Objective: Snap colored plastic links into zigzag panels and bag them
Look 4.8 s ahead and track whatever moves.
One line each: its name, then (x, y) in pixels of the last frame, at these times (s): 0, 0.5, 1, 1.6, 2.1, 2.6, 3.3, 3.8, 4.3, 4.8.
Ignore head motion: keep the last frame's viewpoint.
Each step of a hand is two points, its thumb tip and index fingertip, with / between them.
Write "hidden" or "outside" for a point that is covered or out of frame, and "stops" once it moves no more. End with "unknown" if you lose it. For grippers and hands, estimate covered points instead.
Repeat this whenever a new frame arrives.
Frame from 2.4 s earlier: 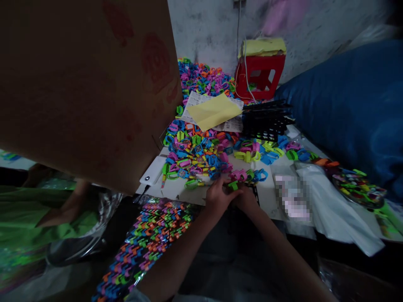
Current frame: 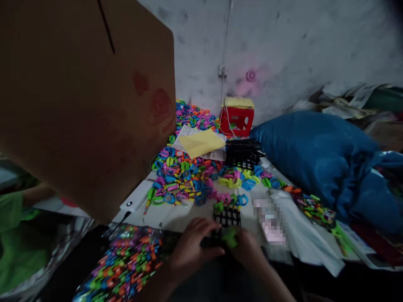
black plastic grid panel: (227, 224) (223, 231) (225, 234) (222, 236) (219, 237) (220, 235) (221, 234) (219, 237) stops
green plastic link: (219, 206) (221, 205) (222, 209) (214, 215) (210, 216) (209, 214) hidden hidden hidden hidden
green plastic link: (230, 238) (235, 215) (227, 207) (219, 213) (216, 214) (216, 212) hidden hidden hidden hidden
blue plastic link: hidden hidden hidden hidden hidden (189, 175) (239, 228) (233, 218) (225, 213) (222, 205)
left hand: (221, 249)/(219, 226) (224, 207)/(224, 196) (230, 214)/(225, 195) (187, 195)/(186, 184) (178, 192)/(180, 186) (192, 181)/(193, 170) (222, 233)/(225, 205) (220, 213)/(220, 194) (220, 210)/(222, 195) (224, 210)/(218, 191)
right hand: (228, 236)/(225, 237) (224, 216)/(222, 214) unknown

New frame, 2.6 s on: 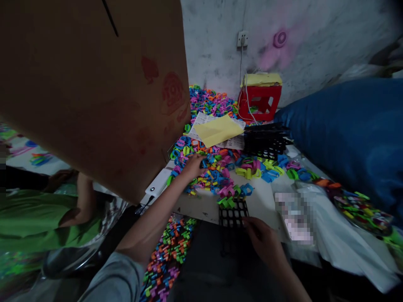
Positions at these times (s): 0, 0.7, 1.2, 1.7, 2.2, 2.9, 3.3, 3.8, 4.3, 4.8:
black plastic grid panel: (234, 224) (235, 224) (233, 226) (233, 226) (234, 226) (234, 225) (238, 226) (235, 226) (235, 229) (227, 234)
blue plastic link: (204, 163) (255, 219) (249, 208) (240, 201) (238, 194) (237, 199) (239, 199) hidden hidden hidden
blue plastic link: hidden hidden hidden hidden hidden (216, 176) (223, 187) (258, 204) (243, 202) (234, 205)
left hand: (206, 169)/(207, 157) (236, 224)/(240, 197) (234, 202)/(235, 183) (234, 200)/(237, 185) (239, 200)/(234, 181) (216, 182)/(216, 182) (219, 185)/(222, 189) (246, 215)/(246, 185) (252, 211)/(246, 186) (243, 209)/(240, 190)
right hand: (246, 223)/(241, 220) (238, 219)/(239, 221) (237, 206)/(236, 208) (235, 207)/(232, 206) (236, 206)/(230, 205) (246, 223)/(241, 221) (255, 217)/(255, 201) (246, 206)/(244, 206) (243, 210)/(239, 209) (236, 214)/(232, 215)

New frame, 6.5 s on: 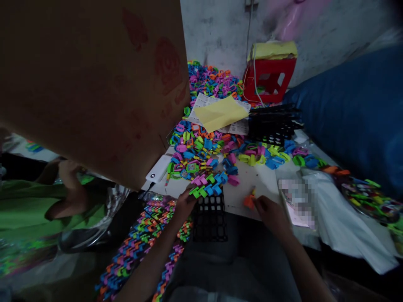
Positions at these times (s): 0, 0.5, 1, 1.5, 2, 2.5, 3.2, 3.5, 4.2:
black plastic grid panel: (210, 214) (211, 214) (211, 216) (210, 217) (234, 215) (244, 219) (244, 219) (244, 219) (248, 218)
green plastic link: (196, 193) (197, 189) (200, 190) (200, 190) (229, 193) (236, 196) (236, 196) (236, 196) hidden
green plastic link: (202, 192) (204, 188) (206, 190) (207, 190) (236, 193) (244, 197) (244, 197) (244, 197) hidden
blue plastic link: (210, 190) (211, 189) (213, 190) (215, 190) (244, 194) (252, 198) (252, 198) (252, 198) hidden
blue plastic link: (217, 190) (218, 188) (220, 189) (222, 190) (252, 194) (261, 199) (261, 199) (261, 199) hidden
orange plastic link: (250, 201) (255, 194) (234, 190) (229, 190) (260, 195) (269, 201) stops
pink plastic link: hidden hidden hidden hidden hidden hidden (182, 188) (171, 195) (228, 205)
blue plastic link: hidden hidden hidden hidden hidden hidden (214, 182) (208, 191) (264, 221)
left hand: (199, 195)/(199, 191) (200, 193)/(201, 191) (201, 193)/(202, 193) (202, 193)/(204, 192) (226, 201)/(228, 198) (227, 179)/(231, 178) (186, 200)/(188, 197) (186, 200)/(184, 198) (232, 209)/(231, 206)
right hand: (253, 200)/(253, 203) (239, 196)/(239, 196) (225, 195)/(223, 195) (223, 195)/(218, 194) (261, 190)/(256, 189) (291, 217)/(288, 215) (199, 189)/(203, 184) (213, 208)/(210, 203) (245, 217)/(244, 214)

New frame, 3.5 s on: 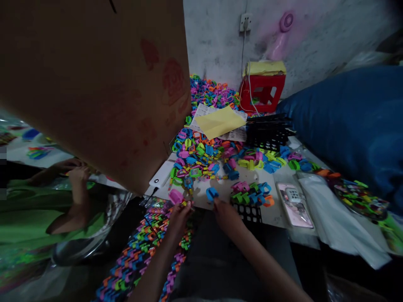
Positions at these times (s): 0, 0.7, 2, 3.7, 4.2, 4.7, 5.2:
black plastic grid panel: (248, 216) (251, 217) (248, 221) (247, 215) (243, 204) (247, 203) (249, 203)
orange plastic link: (269, 201) (270, 200) (271, 202) (269, 200) (263, 185) stops
pink plastic link: (176, 197) (231, 207) (236, 207) (235, 204) (232, 190) (234, 189) hidden
blue plastic link: (212, 194) (267, 220) (258, 213) (244, 204) (241, 190) stops
green plastic link: hidden hidden hidden (190, 184) (179, 183) (187, 173) (273, 199)
left hand: (191, 202)/(189, 201) (235, 210)/(234, 208) (231, 211)/(235, 212) (218, 190)/(216, 182) (186, 186)/(184, 194) (191, 188)/(190, 190) (240, 197)/(242, 190)
right hand: (217, 210)/(214, 206) (248, 217)/(247, 215) (243, 211)/(242, 208) (240, 209)/(235, 204) (238, 198)/(236, 195) (239, 217)/(233, 209) (251, 197)/(249, 197)

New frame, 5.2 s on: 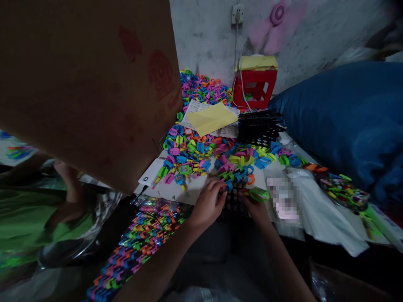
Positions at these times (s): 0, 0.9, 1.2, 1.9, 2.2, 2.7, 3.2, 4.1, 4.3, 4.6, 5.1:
green plastic link: (259, 195) (239, 191) (238, 190) (238, 188) stops
pink plastic link: hidden hidden hidden hidden (190, 169) (221, 216) (254, 193) (245, 185) stops
green plastic link: hidden hidden hidden hidden (195, 191) (195, 191) (195, 191) (196, 191) (192, 193) (200, 225) (247, 222)
left hand: (226, 194)/(229, 187) (242, 197)/(233, 181) (237, 186)/(233, 176) (189, 178)/(190, 169) (191, 172)/(192, 170) (224, 219)/(226, 213) (242, 200)/(244, 181) (206, 190)/(199, 182) (193, 196)/(190, 194) (201, 228)/(204, 223) (247, 231)/(248, 217)
right hand: (239, 194)/(238, 193) (234, 196)/(230, 195) unknown

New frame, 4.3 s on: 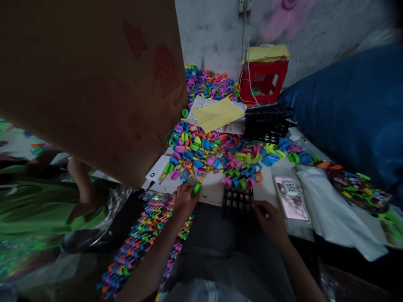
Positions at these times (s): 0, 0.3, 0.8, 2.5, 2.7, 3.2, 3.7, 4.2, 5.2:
black plastic grid panel: (238, 200) (240, 198) (240, 198) (246, 197) (244, 197) (247, 198) (249, 199) (246, 199) (246, 201)
green plastic link: (196, 189) (204, 221) (252, 220) (260, 183) (259, 183) (260, 187) (264, 187) (262, 188) (262, 184)
left hand: (197, 192)/(195, 190) (205, 223)/(208, 219) (251, 228)/(254, 215) (261, 189)/(255, 177) (260, 188)/(255, 177) (260, 183)/(255, 178) (260, 181)/(256, 174) (260, 184)/(257, 173) (262, 188)/(258, 175)
right hand: (253, 206)/(251, 203) (229, 219)/(225, 208) (251, 220)/(249, 220) unknown

